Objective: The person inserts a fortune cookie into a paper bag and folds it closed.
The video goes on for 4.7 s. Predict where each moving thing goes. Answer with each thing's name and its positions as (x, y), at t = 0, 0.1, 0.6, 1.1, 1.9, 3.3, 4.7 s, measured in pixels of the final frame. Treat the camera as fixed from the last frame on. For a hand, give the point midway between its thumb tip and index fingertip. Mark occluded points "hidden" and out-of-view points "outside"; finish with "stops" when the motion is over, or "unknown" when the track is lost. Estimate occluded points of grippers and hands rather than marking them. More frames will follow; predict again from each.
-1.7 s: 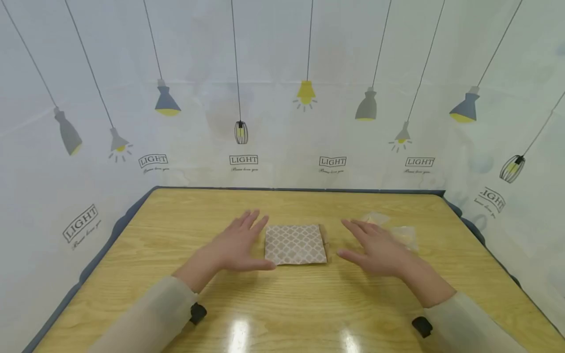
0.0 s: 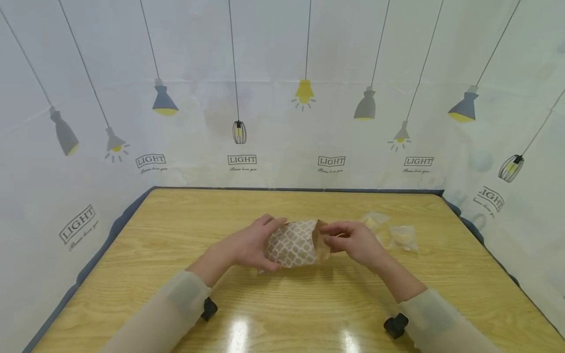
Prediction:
fortune cookie in clear wrapper: hidden hidden hidden hidden hidden (371, 256) (331, 236)
right hand: (321, 232) (319, 230) (318, 229) (317, 228) (321, 232) (367, 250) (336, 227)

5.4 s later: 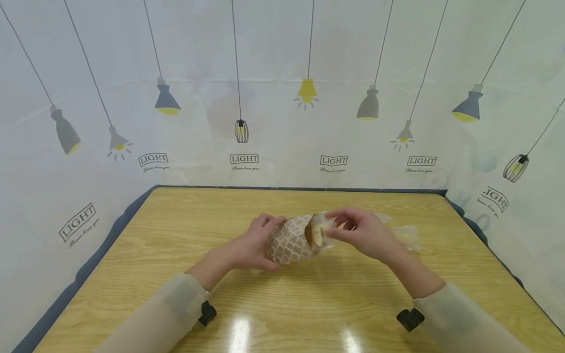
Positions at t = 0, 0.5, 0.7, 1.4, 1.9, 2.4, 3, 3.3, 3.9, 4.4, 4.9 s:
fortune cookie in clear wrapper: (406, 236) (406, 236) (406, 236) (406, 236) (406, 236) (406, 236) (404, 239) (401, 242) (390, 242) (362, 231) (334, 234)
right hand: (325, 223) (321, 224) (324, 225) (314, 233) (336, 226) (396, 225) (396, 234) (394, 236) (389, 232) (365, 224) (339, 226)

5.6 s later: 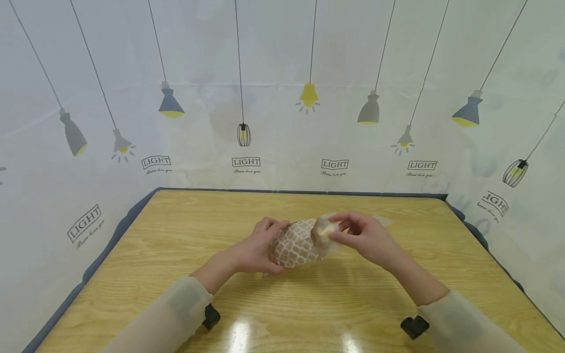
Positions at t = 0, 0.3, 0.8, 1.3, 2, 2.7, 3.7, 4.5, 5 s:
fortune cookie in clear wrapper: (381, 222) (381, 222) (381, 222) (381, 222) (381, 222) (381, 222) (373, 227) (367, 235) (356, 243)
right hand: (328, 227) (327, 230) (327, 231) (324, 234) (318, 239) (361, 224) (370, 216) (362, 224) (355, 228)

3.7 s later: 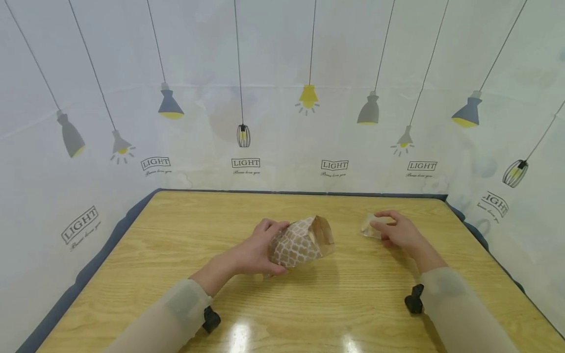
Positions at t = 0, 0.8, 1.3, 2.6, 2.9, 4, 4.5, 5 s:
fortune cookie in clear wrapper: (373, 227) (368, 236) (356, 244) (323, 245) (320, 247) (317, 245) (310, 245) hidden
right hand: (370, 216) (362, 225) (355, 229) (329, 232) (322, 234) (317, 236) (326, 230) (318, 236)

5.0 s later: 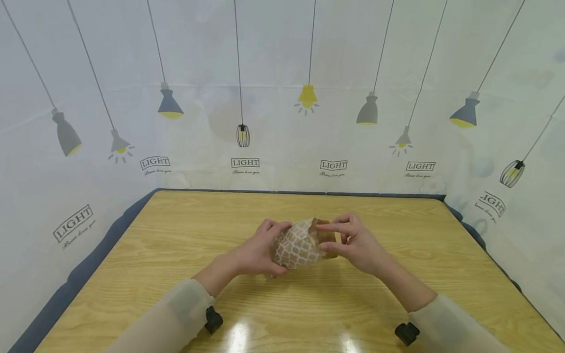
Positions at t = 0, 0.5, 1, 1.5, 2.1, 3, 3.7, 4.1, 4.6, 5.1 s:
patterned paper bag: (300, 245) (301, 244) (299, 230) (306, 230) (309, 238) (307, 246) (306, 248) (308, 249) stops
left hand: (290, 244) (292, 244) (290, 237) (299, 238) (304, 225) (302, 229) (302, 228) (301, 227) (295, 225) (294, 228)
right hand: (318, 236) (317, 233) (322, 224) (314, 223) (317, 225) (313, 229) (314, 230) (316, 231) (321, 228) (320, 227)

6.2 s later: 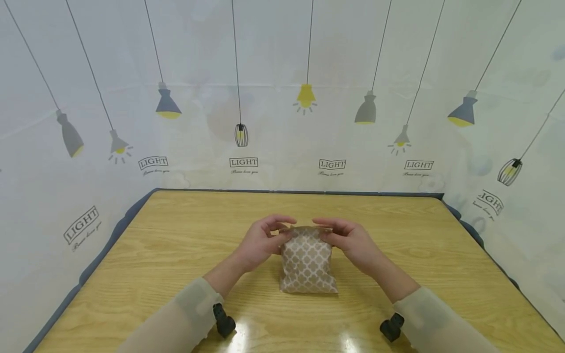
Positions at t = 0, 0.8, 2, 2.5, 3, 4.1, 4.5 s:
right hand: (318, 226) (315, 232) (309, 229) (306, 230) (315, 229) (322, 226) (313, 228)

